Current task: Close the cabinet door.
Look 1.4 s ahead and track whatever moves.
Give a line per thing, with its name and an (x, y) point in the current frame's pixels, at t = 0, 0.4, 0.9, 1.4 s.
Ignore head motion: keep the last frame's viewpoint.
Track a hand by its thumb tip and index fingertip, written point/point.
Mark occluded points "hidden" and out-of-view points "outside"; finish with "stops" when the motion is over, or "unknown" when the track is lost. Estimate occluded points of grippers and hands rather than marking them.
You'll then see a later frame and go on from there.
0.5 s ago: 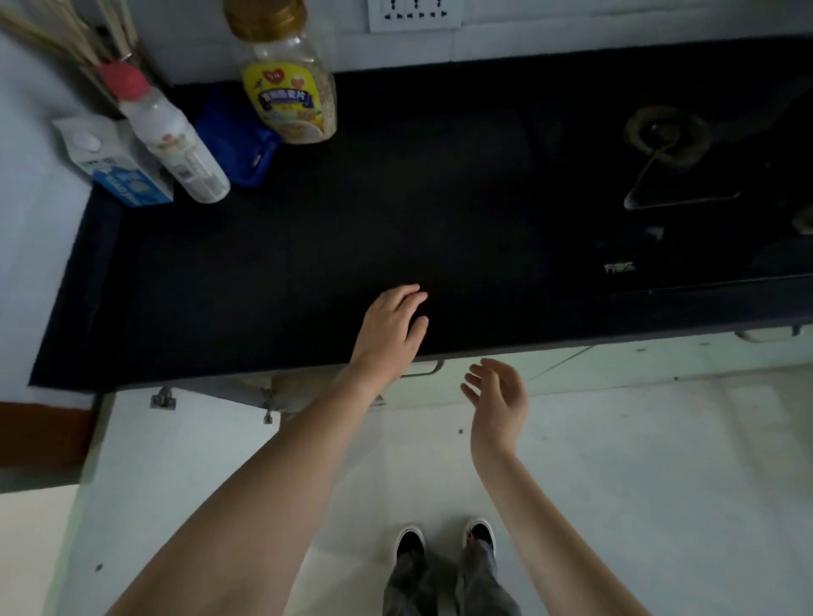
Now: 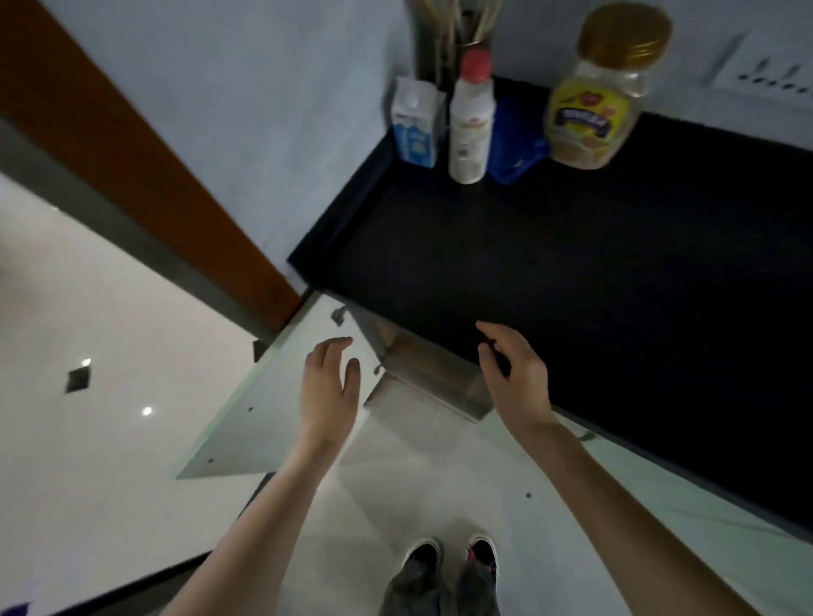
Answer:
pale green cabinet door: (277, 404) (289, 391) (345, 400) (399, 373)
left hand: (351, 359)/(350, 340) (241, 401)/(234, 405) (349, 423)/(342, 457) (424, 393)/(415, 392)
right hand: (484, 349)/(480, 324) (446, 337)/(447, 306) (455, 343)/(451, 313) (473, 348)/(463, 317)

